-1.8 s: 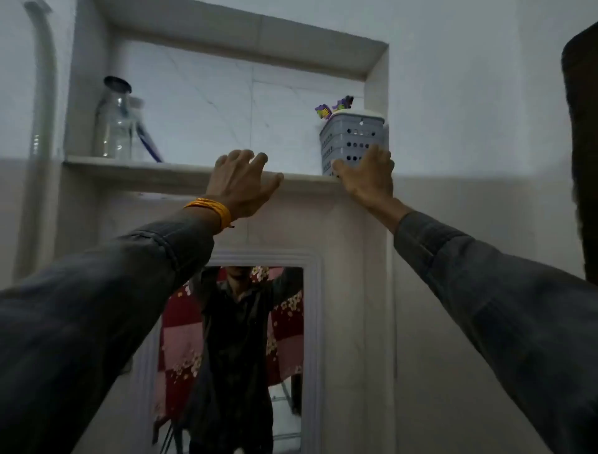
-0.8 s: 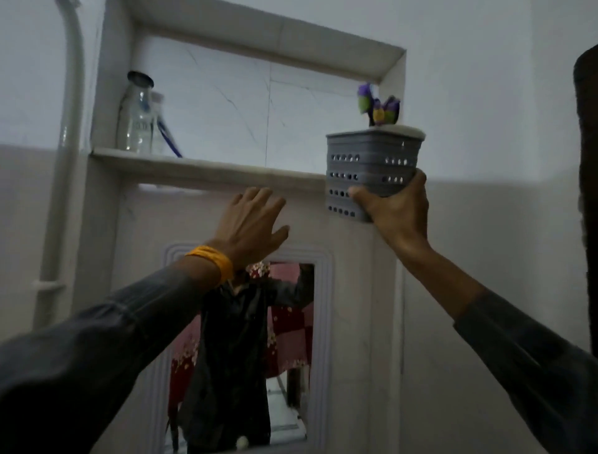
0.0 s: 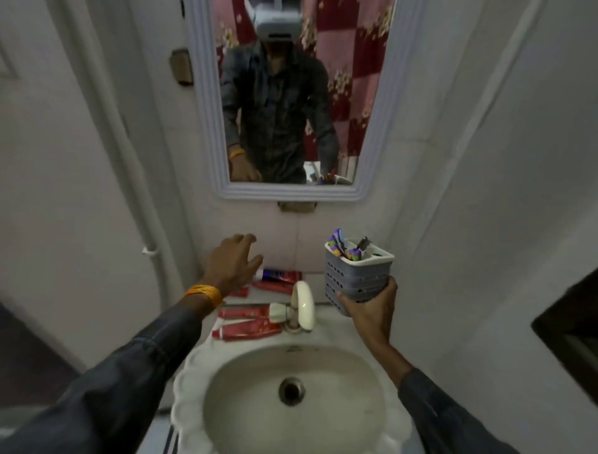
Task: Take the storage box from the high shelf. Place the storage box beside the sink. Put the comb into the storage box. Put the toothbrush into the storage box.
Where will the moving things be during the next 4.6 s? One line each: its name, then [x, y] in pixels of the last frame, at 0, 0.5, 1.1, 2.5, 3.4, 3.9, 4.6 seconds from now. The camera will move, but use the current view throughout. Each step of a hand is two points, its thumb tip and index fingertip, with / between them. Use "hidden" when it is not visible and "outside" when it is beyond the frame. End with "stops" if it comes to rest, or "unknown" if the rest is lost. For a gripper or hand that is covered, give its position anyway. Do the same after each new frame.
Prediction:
grey perforated storage box with toothbrushes: [358, 276] [346, 302] [349, 309] stops
large red toothpaste tube: [248, 330] [248, 330] [238, 307] [354, 289] [356, 291] [361, 290] hidden
large red toothpaste tube: [245, 312] [245, 312] [245, 312] [245, 312] [251, 296] [349, 268] [355, 284]
left hand: [262, 255]/[253, 240] [251, 330]/[244, 320] [245, 300]/[239, 295] [348, 273]/[338, 267] [259, 295]/[254, 288] [348, 262]/[345, 259] [308, 272]/[307, 271]
right hand: [334, 297]/[379, 278] [324, 331]/[364, 302] [322, 333]/[363, 311] [326, 330]/[366, 309] [326, 327]/[362, 309] [327, 335]/[361, 309] [326, 333]/[365, 310]

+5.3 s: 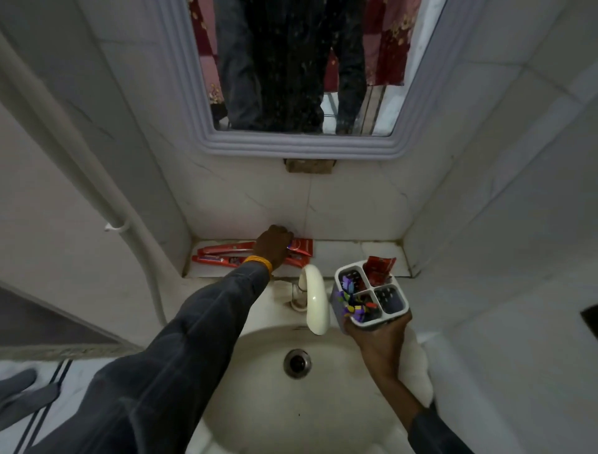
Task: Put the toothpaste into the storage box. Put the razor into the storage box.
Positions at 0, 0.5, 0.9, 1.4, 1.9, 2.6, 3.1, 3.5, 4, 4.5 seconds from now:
blue and red toothpaste tube: [297, 246] [298, 251] [302, 267] [293, 245] [356, 245] [371, 291] [362, 290] [357, 286] [362, 291] hidden
slim red toothpaste tube: [296, 262] [296, 262] [296, 262] [296, 262] [296, 262] [296, 262] [296, 262] [289, 284] [329, 270] [380, 290]
left hand: [298, 255]/[290, 244] [299, 251]/[288, 234] [303, 266]/[291, 251] [286, 252]/[284, 238] [349, 230]/[346, 217] [349, 258]/[351, 259] [253, 275]/[252, 263] [283, 270]/[278, 267] [328, 250]/[323, 239] [348, 267]/[349, 254]

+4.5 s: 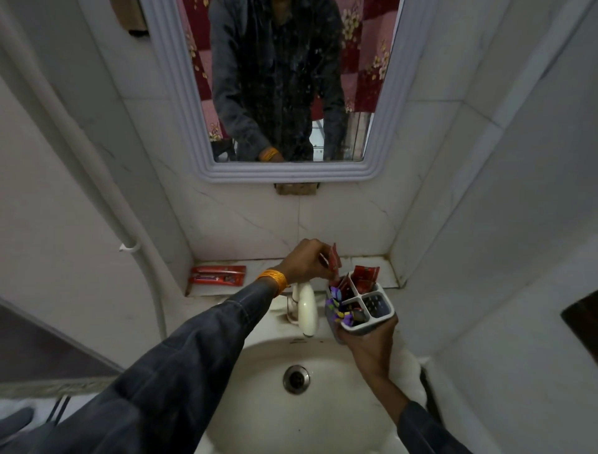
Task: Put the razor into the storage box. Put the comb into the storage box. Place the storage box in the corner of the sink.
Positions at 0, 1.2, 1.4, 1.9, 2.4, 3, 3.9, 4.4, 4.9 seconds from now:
grey perforated storage box with toothbrushes: [361, 303] [382, 304] [396, 309] [358, 306] [359, 306] [357, 302] [360, 308] [365, 311] [365, 295]
large red toothpaste tube: [365, 280] [389, 280] [403, 285] [383, 282] [364, 280] [363, 279] hidden hidden [370, 264]
slim red toothpaste tube: [335, 265] [353, 280] [375, 285] [359, 286] [343, 286] [332, 282] hidden hidden [370, 279]
small red toothpaste tube: [217, 279] [249, 269] [280, 247] [372, 278] [382, 308] [372, 304] hidden hidden hidden
thin red toothpaste tube: [220, 269] [220, 269] [220, 269] [220, 269] [220, 269] [219, 279] [388, 288] [390, 310] [408, 299]
left hand: [334, 276]/[335, 264] [259, 267]/[257, 259] [282, 256]/[277, 252] [369, 272]/[366, 263] [347, 260]/[344, 260] [227, 281]/[227, 267] [373, 272]/[364, 267] [373, 279]/[372, 282] [341, 237]/[327, 219]
right hand: [331, 327]/[374, 299] [351, 331]/[398, 306] [362, 332]/[411, 304] [331, 327]/[370, 300] [330, 324]/[371, 298] [331, 329]/[372, 303] [331, 325]/[374, 301] [330, 326]/[371, 303] [340, 305]/[381, 287]

